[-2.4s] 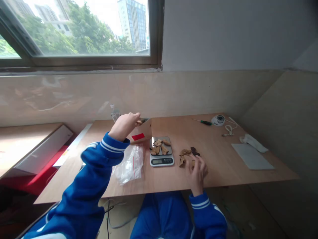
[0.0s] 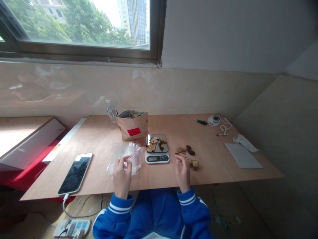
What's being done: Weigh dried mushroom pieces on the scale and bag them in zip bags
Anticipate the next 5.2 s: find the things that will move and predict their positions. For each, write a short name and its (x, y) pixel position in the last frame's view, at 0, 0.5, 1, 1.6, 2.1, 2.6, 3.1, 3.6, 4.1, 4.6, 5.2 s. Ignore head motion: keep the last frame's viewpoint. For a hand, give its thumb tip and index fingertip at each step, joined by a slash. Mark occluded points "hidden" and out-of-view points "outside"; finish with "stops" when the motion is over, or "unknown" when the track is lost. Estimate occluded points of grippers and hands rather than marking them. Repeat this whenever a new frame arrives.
clear zip bag with red seal: (128, 159) (131, 156) (137, 154) (139, 152) (140, 156) (137, 158) (138, 159) (141, 161) (139, 163) (148, 151) (146, 163)
portion of tan dried mushroom pieces: (156, 144) (156, 144) (155, 143) (153, 144) (145, 149) (150, 146) (153, 143) (146, 156) (139, 163) (145, 157) (144, 172)
left hand: (129, 161)/(131, 157) (127, 158)/(126, 151) (134, 152)/(133, 147) (137, 152)/(136, 147) (139, 157)/(138, 151) (128, 157)/(128, 150) (130, 158)/(129, 151) (135, 160)/(136, 154) (130, 161)/(132, 155) (135, 163)/(145, 155) (131, 156)/(137, 157)
right hand: (177, 160)/(174, 157) (156, 158)/(154, 151) (162, 144)/(162, 138) (157, 141)/(154, 138) (141, 155)/(143, 142) (148, 148)/(151, 138) (153, 143)/(154, 138) (145, 153)/(149, 144) (148, 157)/(144, 151) (154, 160)/(157, 146) (163, 155)/(155, 154)

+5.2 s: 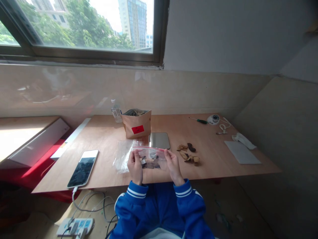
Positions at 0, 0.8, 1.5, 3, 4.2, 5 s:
clear zip bag with red seal: (151, 157) (151, 160) (156, 160) (152, 161) (153, 162) (157, 161)
portion of tan dried mushroom pieces: (151, 163) (151, 163) (155, 163) (151, 163) (153, 162) (157, 163)
left hand: (137, 151)/(142, 153) (137, 153)/(136, 153) (141, 154)/(141, 153) (145, 157)/(146, 157) (147, 157)/(151, 158) (150, 157)/(151, 158)
right hand: (166, 149)/(159, 150) (166, 152)/(166, 153) (174, 153)/(171, 152) (154, 155)/(155, 158) (156, 155)/(156, 158) (163, 155)/(163, 159)

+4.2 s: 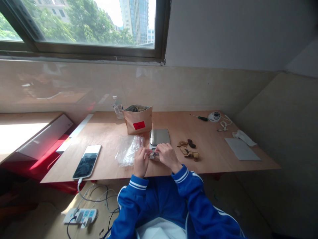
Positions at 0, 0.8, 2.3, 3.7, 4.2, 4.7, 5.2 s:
clear zip bag with red seal: (154, 156) (158, 155) (160, 154) stops
portion of tan dried mushroom pieces: (154, 157) (158, 157) (160, 156) stops
left hand: (148, 152)/(151, 153) (150, 152)/(151, 153) (151, 151)/(152, 152) (156, 152)/(158, 152) stops
right hand: (156, 150)/(157, 153) (163, 150)/(163, 153) (168, 148)/(167, 149) (166, 150)/(165, 150) (162, 151)/(161, 151) (166, 151)/(166, 151) (164, 152)/(163, 152)

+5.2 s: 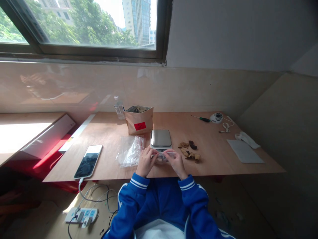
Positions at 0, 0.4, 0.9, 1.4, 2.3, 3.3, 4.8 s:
clear zip bag with red seal: (161, 157) (161, 157) (175, 135) (181, 135) stops
portion of tan dried mushroom pieces: (161, 159) (161, 158) (174, 139) (178, 136) stops
portion of tan and dark dried mushroom pieces: (188, 149) (188, 149) (188, 149) (188, 149) (161, 133) (160, 137) (160, 137)
left hand: (157, 154)/(157, 154) (153, 154)/(153, 154) (143, 148)/(147, 147) (139, 153)/(143, 155) (138, 156)/(142, 158) (139, 154)/(137, 157) (140, 156)/(138, 160)
right hand: (164, 153)/(164, 153) (168, 151)/(167, 152) (188, 127)/(184, 128) (186, 138)/(186, 135) (161, 134)/(160, 131) (188, 154)/(189, 152) (188, 148)/(190, 142)

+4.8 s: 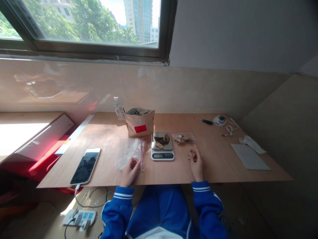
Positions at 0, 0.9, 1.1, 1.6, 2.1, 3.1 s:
clear zip bag with red seal: hidden hidden hidden hidden (135, 152) (142, 154)
left hand: (140, 162)/(138, 165) (140, 162)/(138, 166) (140, 162)/(138, 165) (140, 158)/(138, 161) (140, 156)/(139, 157) (140, 151)/(139, 154)
right hand: (191, 153)/(193, 147) (170, 148)/(167, 144) (181, 153)/(177, 149) (191, 161)/(189, 156) (192, 160)/(190, 156) (167, 147)/(164, 140)

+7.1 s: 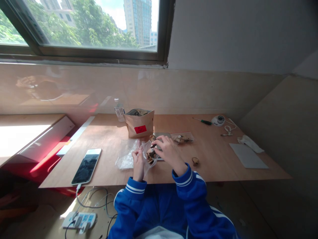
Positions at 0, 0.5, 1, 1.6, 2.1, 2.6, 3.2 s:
clear zip bag with red seal: hidden (150, 156) (148, 151) (161, 158) stops
portion of tan and dark dried mushroom pieces: (152, 151) (151, 156) (148, 152) (160, 160) stops
right hand: (155, 149)/(153, 146) (153, 150)/(149, 146) (148, 164)/(155, 143) (171, 151)/(165, 150) (176, 155)/(174, 155) (178, 156)/(177, 155) (173, 155)/(173, 149)

